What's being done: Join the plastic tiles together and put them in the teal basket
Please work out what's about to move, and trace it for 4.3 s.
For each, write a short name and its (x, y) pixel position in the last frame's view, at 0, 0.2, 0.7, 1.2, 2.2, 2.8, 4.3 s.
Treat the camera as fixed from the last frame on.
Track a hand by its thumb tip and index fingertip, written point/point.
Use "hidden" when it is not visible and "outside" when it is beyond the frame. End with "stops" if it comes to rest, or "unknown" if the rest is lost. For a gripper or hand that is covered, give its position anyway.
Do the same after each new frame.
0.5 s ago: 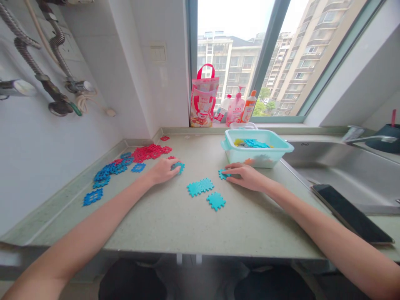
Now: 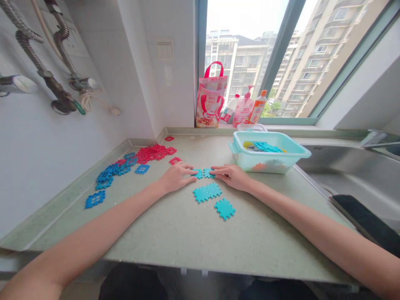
teal interlocking tile panel: (207, 193) (207, 193) (207, 193) (208, 191) (204, 182) (208, 196) (213, 193)
teal plastic tile: (225, 209) (225, 209) (225, 209) (225, 209) (228, 192) (222, 179) (222, 180)
left hand: (196, 179)/(198, 174) (198, 179)/(200, 175) (201, 187)/(204, 178) (198, 204)/(203, 183) (195, 192)/(201, 178) (198, 200)/(209, 192) (208, 208)/(213, 192)
right hand: (215, 176)/(209, 174) (213, 176)/(207, 175) (223, 189)/(213, 186) (212, 196)/(211, 196) (227, 197)/(221, 190) (224, 179)/(219, 176) (220, 179)/(220, 175)

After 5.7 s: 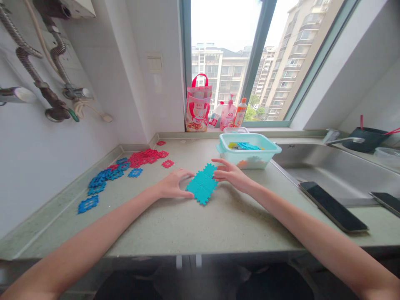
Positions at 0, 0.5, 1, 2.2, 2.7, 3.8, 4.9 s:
teal interlocking tile panel: (203, 184) (206, 178) (247, 146) stops
pile of red tiles: (144, 157) (144, 157) (144, 157) (144, 157) (144, 157) (168, 181) (176, 189)
blue plastic tile: (135, 172) (135, 172) (135, 172) (135, 172) (135, 172) (156, 194) (156, 176)
left hand: (194, 197)/(196, 177) (193, 177)/(194, 168) (192, 170)/(195, 170) unknown
right hand: (213, 173)/(210, 161) (213, 169)/(212, 159) (269, 134)/(275, 128) (217, 180)/(209, 179) (177, 175)/(177, 158) (182, 183)/(176, 175) (200, 183)/(195, 174)

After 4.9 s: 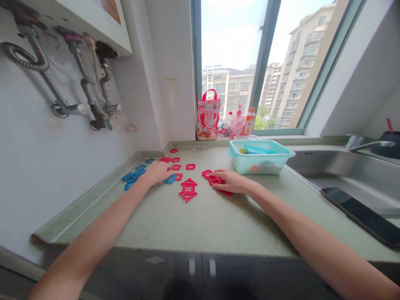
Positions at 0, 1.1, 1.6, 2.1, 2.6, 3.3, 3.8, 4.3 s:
red plastic tile: hidden (146, 178) (145, 177) (145, 169) (139, 178) (144, 171) (145, 164) (208, 197)
red plastic tile: hidden hidden (222, 178) (216, 181) (214, 185) (214, 186) (214, 186) (221, 190)
blue plastic tile: (170, 179) (160, 188) stops
left hand: (172, 171)/(170, 174) (151, 185)/(148, 179) (148, 184)/(151, 178) (149, 173)/(146, 167) (149, 176)/(137, 175) (147, 172)/(143, 171) (146, 163)/(143, 163) (210, 195)/(210, 196)
right hand: (213, 186)/(207, 177) (214, 183)/(209, 182) (218, 182)/(217, 177) (213, 187)/(212, 180) (213, 191)/(213, 187) (220, 176)/(216, 174) (222, 179)/(218, 177) (224, 194)/(224, 192)

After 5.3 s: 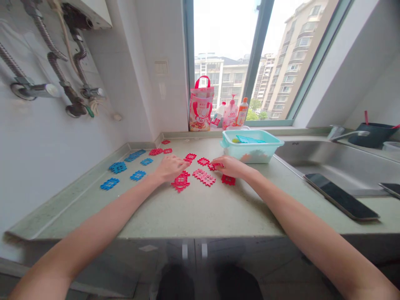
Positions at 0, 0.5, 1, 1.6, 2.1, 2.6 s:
red plastic tile: (199, 174) (203, 179) (201, 180) stops
red plastic tile: (209, 181) (205, 188) (203, 188) stops
red plastic tile: (214, 167) (219, 170) (213, 175) (211, 178) (208, 181) (209, 181)
left hand: (189, 164)/(188, 166) (202, 193)/(206, 186) unknown
right hand: (218, 167)/(211, 168) (224, 173)/(219, 173) (218, 178)/(214, 178) (216, 166)/(208, 167) (210, 183)/(207, 180) (210, 181)/(208, 180)

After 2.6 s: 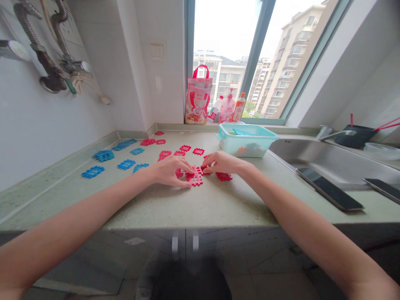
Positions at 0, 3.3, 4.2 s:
red plastic tile: (224, 176) (211, 179) (205, 176)
left hand: (191, 186)/(197, 178) (199, 169)/(208, 151) (210, 184)/(210, 166)
right hand: (204, 171)/(202, 171) (215, 185)/(210, 183) (209, 179)/(205, 179)

